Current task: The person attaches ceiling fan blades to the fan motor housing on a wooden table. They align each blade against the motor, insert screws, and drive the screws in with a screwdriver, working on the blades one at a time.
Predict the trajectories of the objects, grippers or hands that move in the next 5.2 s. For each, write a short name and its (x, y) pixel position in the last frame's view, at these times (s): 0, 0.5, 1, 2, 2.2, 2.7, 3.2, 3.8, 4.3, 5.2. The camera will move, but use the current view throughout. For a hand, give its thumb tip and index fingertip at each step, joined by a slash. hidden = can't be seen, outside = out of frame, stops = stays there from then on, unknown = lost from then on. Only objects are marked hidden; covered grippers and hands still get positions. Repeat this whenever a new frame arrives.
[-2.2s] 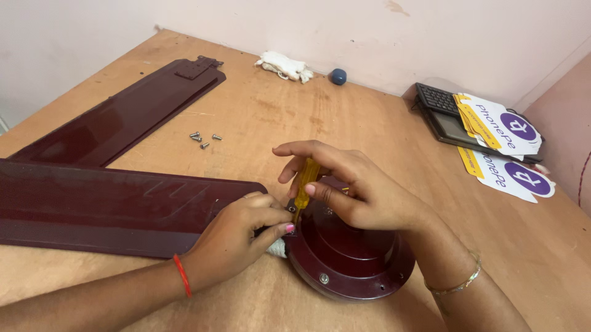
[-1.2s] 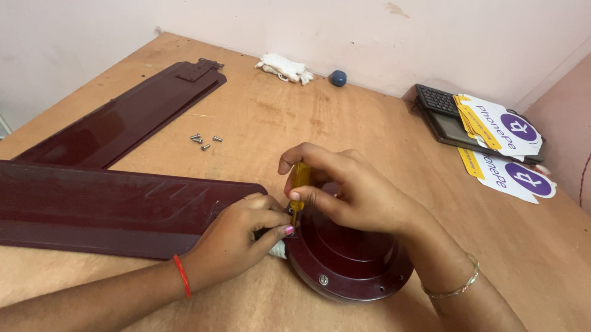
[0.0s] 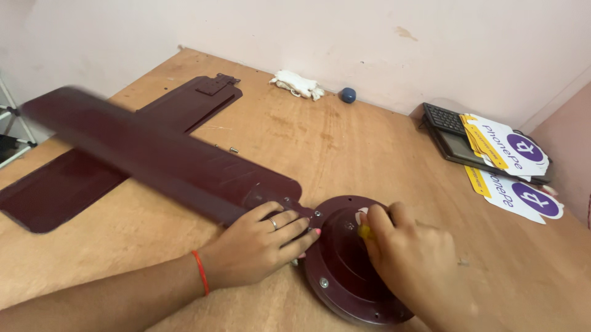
yellow-handled screwdriver: (366, 231) (372, 237) (362, 225) (426, 197) (424, 189) (432, 209) (492, 246) (418, 226) (415, 228) (414, 228)
round maroon fan motor housing: (358, 259) (360, 271) (354, 269) (365, 268) (365, 268) (367, 265) (365, 265) (362, 248) stops
maroon fan blade: (166, 157) (320, 142) (407, 173) (406, 167) (401, 173) (403, 166) (446, 201) (489, 231) stops
maroon fan blade: (166, 115) (166, 115) (166, 115) (166, 115) (166, 115) (166, 115) (166, 115) (166, 115) (109, 148) (106, 148)
left hand: (293, 256)/(313, 232) (300, 269)/(313, 232) (304, 292)/(320, 224) (181, 139)/(158, 108) (264, 183)/(260, 170) (327, 315)/(340, 278) (323, 314)/(325, 262) (313, 260)/(324, 218) (170, 147)/(139, 109) (140, 145)/(164, 115)
right hand: (362, 223)/(375, 220) (367, 222)/(395, 237) (356, 211)/(386, 234) (408, 199)/(394, 192) (412, 185)/(419, 172) (423, 184)/(418, 186) (464, 225)/(462, 237) (415, 231)/(409, 215) (414, 232)/(414, 223) (411, 231)/(413, 225)

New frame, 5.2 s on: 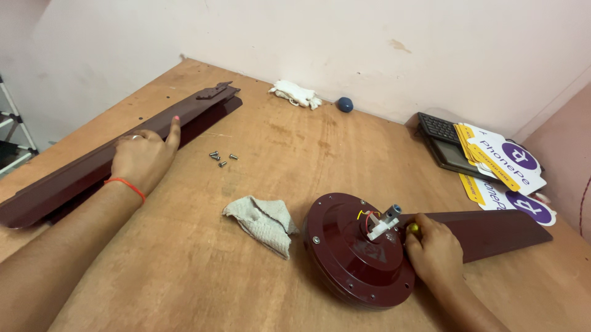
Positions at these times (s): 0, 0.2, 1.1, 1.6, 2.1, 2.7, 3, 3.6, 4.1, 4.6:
yellow-handled screwdriver: (414, 228) (414, 227) (414, 227) (414, 228) (414, 228) (418, 217) (428, 222) (403, 221) (412, 232) (409, 237)
maroon fan blade: (120, 152) (117, 150) (163, 139) (175, 140) (174, 139) (176, 138) (175, 135) (208, 115) (228, 130) (224, 135)
left hand: (150, 150)/(172, 121) (151, 143)/(159, 119) (178, 148)/(194, 135) (167, 157)/(187, 147) (242, 163)/(253, 149) (248, 151)/(252, 137) (247, 154)/(253, 137) (246, 149)/(265, 131) (236, 160)/(259, 153) (226, 170)/(256, 157)
right hand: (411, 231)/(413, 226) (411, 232)/(413, 226) (411, 231)/(413, 225) (411, 231)/(413, 225) (413, 233)/(414, 225) (406, 221)/(396, 213) (403, 212)/(387, 206) (381, 217)/(367, 220) (388, 230)/(375, 234) (385, 228)/(373, 232)

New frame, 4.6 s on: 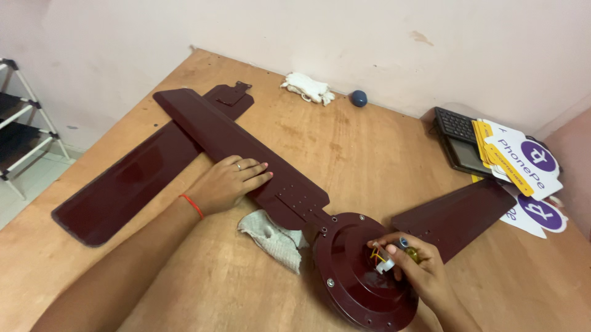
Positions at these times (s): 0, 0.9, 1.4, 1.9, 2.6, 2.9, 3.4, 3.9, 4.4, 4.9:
yellow-handled screwdriver: (412, 255) (411, 257) (411, 258) (410, 259) (391, 256) (368, 217) (366, 217) (369, 216) (363, 228) (360, 228)
maroon fan blade: (240, 157) (247, 149) (247, 149) (247, 149) (247, 149) (252, 149) (252, 145) (255, 144) (240, 162) (236, 157)
small silver screw: hidden hidden (231, 173) (300, 203) hidden hidden hidden hidden hidden hidden
left hand: (242, 184)/(270, 172) (214, 170)/(221, 163) (231, 177)/(231, 173) (305, 208)/(309, 202) (350, 225)/(362, 209) (271, 174)/(278, 172) (276, 184)/(282, 177) (271, 167)/(278, 158) (249, 205)/(260, 192) (281, 223)/(314, 203)
right hand: (390, 245)/(378, 246) (390, 247)/(377, 245) (391, 248)/(378, 247) (388, 246)/(373, 243) (365, 242)/(373, 232) (353, 220)/(357, 215) (349, 220)/(359, 220) (360, 222)/(359, 214) (354, 233)/(350, 225) (355, 235)/(345, 225)

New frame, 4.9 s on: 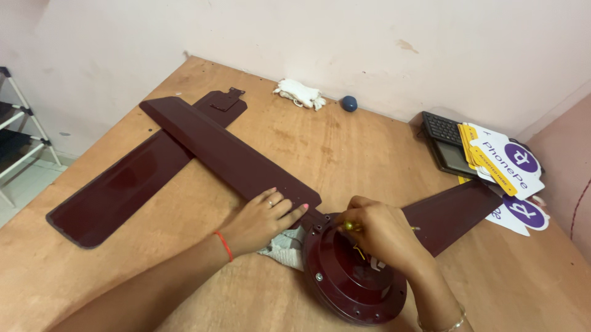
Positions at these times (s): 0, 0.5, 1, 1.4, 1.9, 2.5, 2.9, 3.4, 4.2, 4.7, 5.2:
yellow-handled screwdriver: (350, 226) (338, 213) (322, 211) (325, 208) (327, 211) (327, 209) (329, 208) (326, 210) (327, 209) (348, 179) (339, 179)
left hand: (275, 223)/(306, 203) (272, 229)/(295, 210) (276, 227)/(296, 210) (281, 220)/(297, 206) (279, 218)/(296, 205) (279, 220)/(297, 206) (278, 219)/(295, 206) (279, 219)/(296, 204) (280, 221)/(296, 207) stops
right hand: (345, 232)/(336, 223) (344, 220)/(340, 219) (325, 219)/(321, 214) (328, 216)/(322, 213) (331, 218)/(326, 215) (328, 218)/(324, 215) (330, 217)/(324, 214) (326, 218)/(323, 214) (327, 219)/(324, 215) (334, 178)/(328, 167) (332, 174)/(335, 151)

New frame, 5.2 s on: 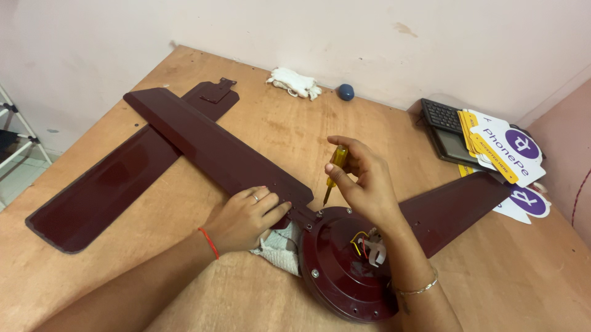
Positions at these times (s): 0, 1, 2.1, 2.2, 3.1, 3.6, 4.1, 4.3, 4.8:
left hand: (268, 230)/(288, 204) (267, 228)/(288, 204) (272, 221)/(298, 211) stops
right hand: (327, 167)/(329, 142) (329, 172)/(327, 137) (323, 174)/(325, 148) (319, 176)/(321, 150) (319, 172)/(327, 153) (315, 173)/(322, 153) (314, 175)/(324, 155) (322, 182)/(322, 145) (318, 175)/(325, 144)

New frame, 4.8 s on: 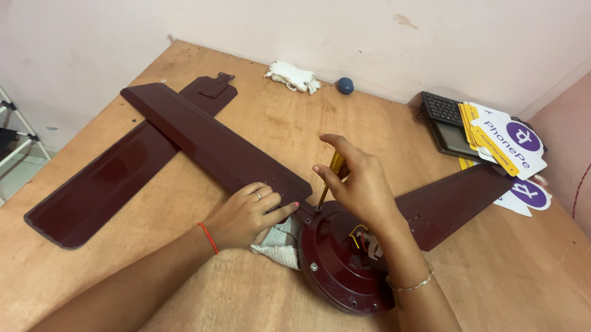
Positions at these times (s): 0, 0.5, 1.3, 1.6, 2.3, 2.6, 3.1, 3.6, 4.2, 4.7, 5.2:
yellow-handled screwdriver: (332, 172) (331, 168) (331, 167) (328, 171) (326, 170) stops
right hand: (317, 169)/(323, 137) (325, 169)/(326, 137) (327, 163)/(328, 138) (317, 163)/(326, 149) (325, 161)/(320, 137) (318, 166)/(319, 138) (313, 171)/(311, 140) stops

